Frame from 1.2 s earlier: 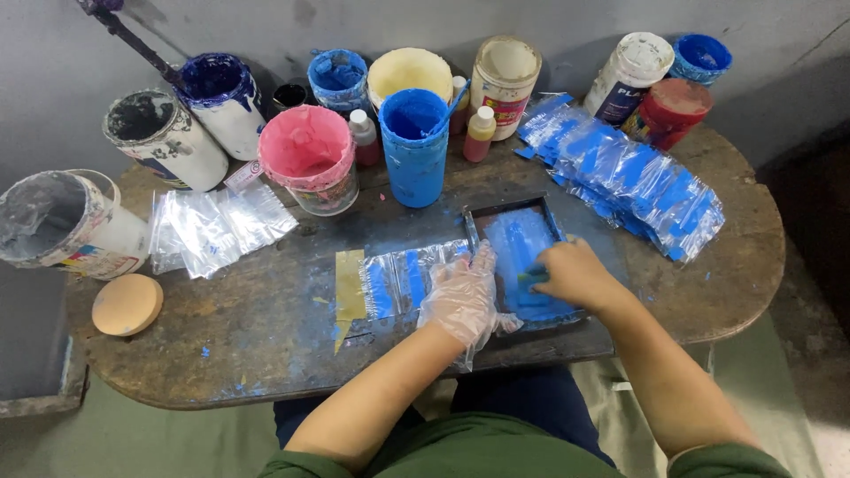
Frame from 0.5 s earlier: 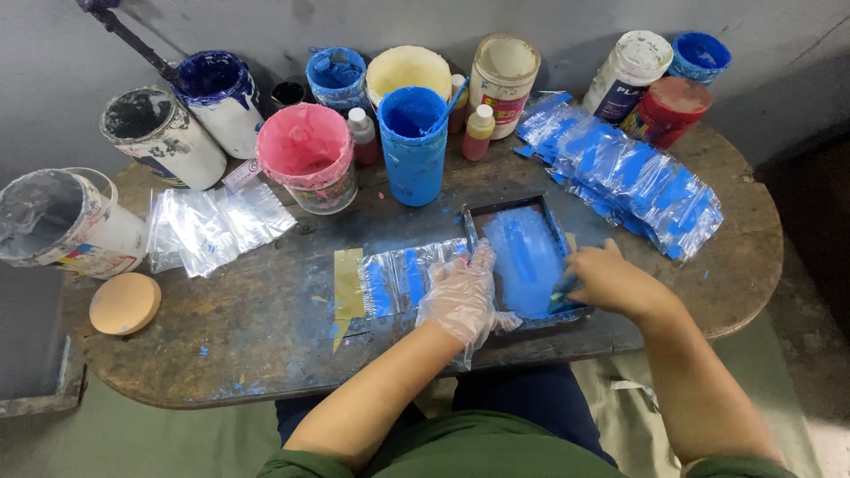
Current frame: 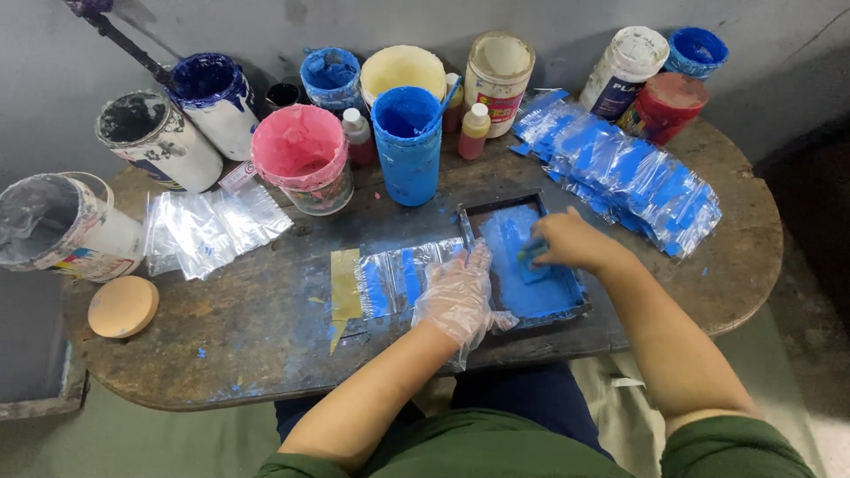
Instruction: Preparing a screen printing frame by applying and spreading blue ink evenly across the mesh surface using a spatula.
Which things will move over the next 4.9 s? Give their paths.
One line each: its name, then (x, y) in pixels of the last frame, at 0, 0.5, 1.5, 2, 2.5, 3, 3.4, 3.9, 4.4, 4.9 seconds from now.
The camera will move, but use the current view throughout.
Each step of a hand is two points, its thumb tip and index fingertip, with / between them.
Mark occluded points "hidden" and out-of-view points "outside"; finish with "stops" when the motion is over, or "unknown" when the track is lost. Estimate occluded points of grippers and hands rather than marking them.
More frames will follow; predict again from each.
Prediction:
small blue ink-covered spatula: (533, 262) (526, 236) (530, 238) (527, 224) (531, 243) (523, 248) (527, 233) (538, 283) (528, 254) (526, 237)
left hand: (503, 336)/(482, 255) (503, 331)/(484, 254) (505, 332)/(487, 254) (486, 325)/(487, 254) (508, 332)/(484, 254) (511, 335)/(485, 255) (508, 332)/(482, 253) (508, 332)/(485, 253) (492, 334)/(486, 254) (498, 337)/(484, 255)
right hand: (532, 270)/(533, 255) (523, 238)/(532, 229) (527, 246)/(536, 244) (532, 235)/(538, 230) (531, 251)/(535, 248) (532, 255)/(533, 254) (534, 241)/(535, 237) (544, 286)/(545, 288) (526, 259)/(534, 245) (527, 244)/(534, 232)

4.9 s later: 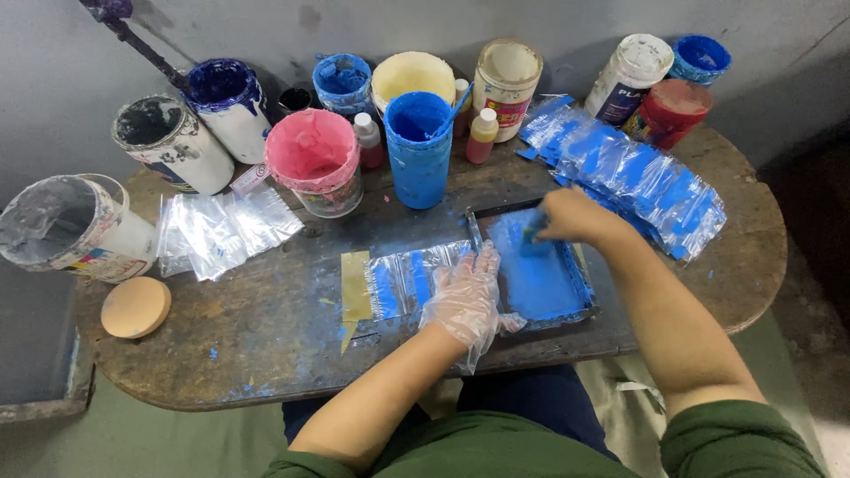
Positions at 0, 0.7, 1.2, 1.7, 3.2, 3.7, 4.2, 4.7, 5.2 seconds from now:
small blue ink-covered spatula: (534, 238) (547, 259) (538, 259) (538, 238) (521, 220) (528, 242) (540, 218) (564, 301) (554, 311)
left hand: (507, 336)/(493, 256) (504, 338)/(493, 256) (510, 336)/(494, 256) (507, 339)/(488, 259) (514, 334)/(490, 256) (514, 336)/(489, 258) (517, 328)/(491, 255) (518, 325)/(492, 254) (521, 315)/(490, 244)
right hand: (534, 244)/(541, 233) (548, 261)/(555, 250) (534, 263)/(542, 251) (533, 246)/(541, 236) (521, 226)/(527, 216) (526, 246)/(528, 235) (534, 231)/(536, 222) (564, 312)/(555, 305) (551, 335)/(547, 304)

